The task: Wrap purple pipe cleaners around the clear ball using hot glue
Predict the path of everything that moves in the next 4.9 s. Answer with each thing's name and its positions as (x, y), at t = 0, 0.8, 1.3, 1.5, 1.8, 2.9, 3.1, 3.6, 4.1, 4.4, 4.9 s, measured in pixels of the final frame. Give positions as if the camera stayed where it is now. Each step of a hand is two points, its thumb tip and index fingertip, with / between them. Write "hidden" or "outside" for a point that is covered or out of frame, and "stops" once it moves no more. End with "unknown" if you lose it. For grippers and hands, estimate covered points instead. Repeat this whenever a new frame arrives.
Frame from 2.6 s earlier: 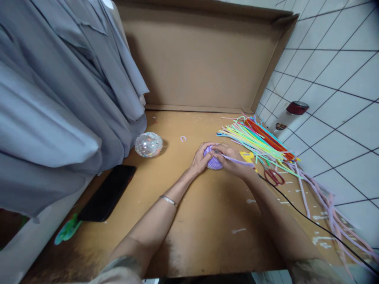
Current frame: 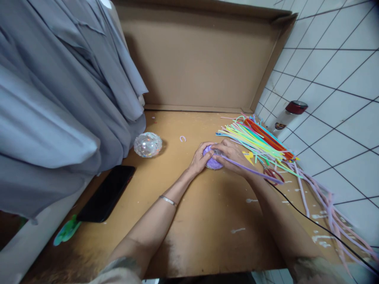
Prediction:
purple pipe cleaner: (248, 170) (249, 168) (247, 165) (252, 161) (245, 160) (240, 164) (239, 165) (234, 163) (233, 163) (234, 163) (237, 161)

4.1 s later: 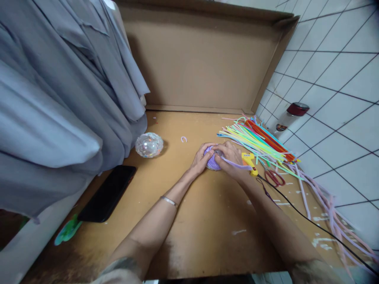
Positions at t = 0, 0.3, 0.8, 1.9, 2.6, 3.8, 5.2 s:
purple pipe cleaner: (234, 164) (235, 164) (238, 162) (235, 164) (238, 162) (242, 160) (244, 159)

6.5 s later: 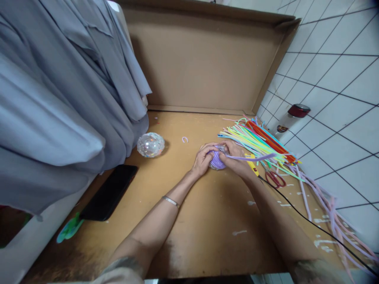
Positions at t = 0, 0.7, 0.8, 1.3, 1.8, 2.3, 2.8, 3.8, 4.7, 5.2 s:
clear ball partly wrapped in purple: (218, 158) (218, 158) (219, 157) (217, 156) (218, 158) (218, 157) (218, 157) (217, 157) (210, 152) (210, 152)
purple pipe cleaner: (249, 159) (256, 165) (252, 170) (245, 179) (250, 184) (243, 185) (248, 180) (252, 164) (209, 121) (215, 122)
yellow hot glue gun: (252, 163) (252, 163) (252, 163) (252, 163) (252, 163) (252, 163) (252, 163) (252, 163) (243, 158) (242, 152)
left hand: (213, 153)/(218, 152) (224, 165)/(219, 151) (226, 172)/(219, 150) (224, 167)/(216, 149) (225, 171)/(219, 152) (225, 170)/(220, 152) (225, 169)/(219, 150) (225, 168)/(217, 147) (214, 154)/(203, 143) (215, 154)/(204, 142)
right hand: (220, 153)/(219, 146) (222, 157)/(224, 154) (221, 157)/(225, 154) (220, 155)/(221, 152) (225, 149)/(216, 148) (225, 149)/(217, 147) (225, 151)/(217, 147) (218, 154)/(217, 153) (241, 159)/(250, 157) (242, 157)/(249, 154)

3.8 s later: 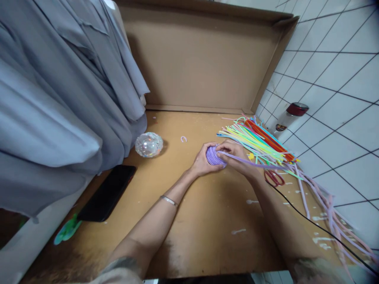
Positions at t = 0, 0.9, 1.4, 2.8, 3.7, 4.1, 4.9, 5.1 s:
clear ball partly wrapped in purple: (216, 156) (208, 152) (209, 152) (215, 156) stops
purple pipe cleaner: (250, 163) (207, 120) (213, 122) (222, 127) (225, 129) (225, 126) (222, 126) (227, 130)
yellow hot glue gun: (250, 156) (241, 157) (241, 151) (234, 138) stops
left hand: (223, 168)/(215, 146) (212, 154)/(201, 142) (213, 154)/(202, 142) (219, 161)/(211, 145) stops
right hand: (217, 154)/(216, 152) (240, 158)/(249, 156) (240, 156)/(248, 153) (236, 145)/(240, 143) (233, 146)/(239, 145) stops

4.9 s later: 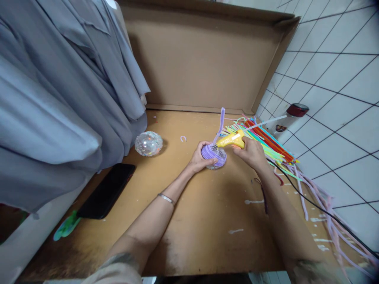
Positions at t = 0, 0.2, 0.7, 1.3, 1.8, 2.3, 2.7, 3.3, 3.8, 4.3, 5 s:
purple pipe cleaner: (221, 126) (226, 130) (223, 127) (227, 131) (225, 130) (223, 127) (225, 128) (225, 130) (218, 125) (223, 132) (246, 147)
yellow hot glue gun: (233, 140) (232, 140) (233, 141) (232, 141) (232, 140) (235, 141) (233, 140) (234, 140) (239, 138) (236, 153) hidden
right hand: (233, 147)/(238, 147) (232, 147)/(238, 147) (233, 148)/(238, 149) (232, 148)/(238, 149) (232, 146)/(238, 148) (235, 147)/(241, 149) (233, 147)/(238, 148) (234, 147)/(240, 149) (238, 145)/(244, 146) (236, 158)/(242, 158) (223, 147)/(219, 149)

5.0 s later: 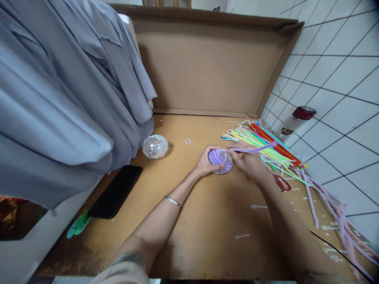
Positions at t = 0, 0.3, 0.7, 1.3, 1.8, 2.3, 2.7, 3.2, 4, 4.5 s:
purple pipe cleaner: (252, 151) (255, 149) (256, 151) (252, 153) (250, 155) (248, 159) (252, 152) stops
left hand: (226, 167)/(219, 151) (225, 167)/(218, 150) (224, 167)/(218, 150) (223, 165)/(218, 150) (216, 152)/(217, 150) (218, 154)/(216, 151) (217, 154)/(215, 150) (216, 154)/(216, 151) (216, 152)/(216, 152) (226, 169)/(220, 151)
right hand: (228, 150)/(224, 152) (227, 153)/(224, 155) (224, 155)/(222, 157) (222, 158)/(220, 160) (222, 159)/(218, 161) (220, 162)/(218, 162) (222, 160)/(221, 162) (221, 161)/(220, 163) (221, 158)/(220, 160) (224, 157)/(221, 158)

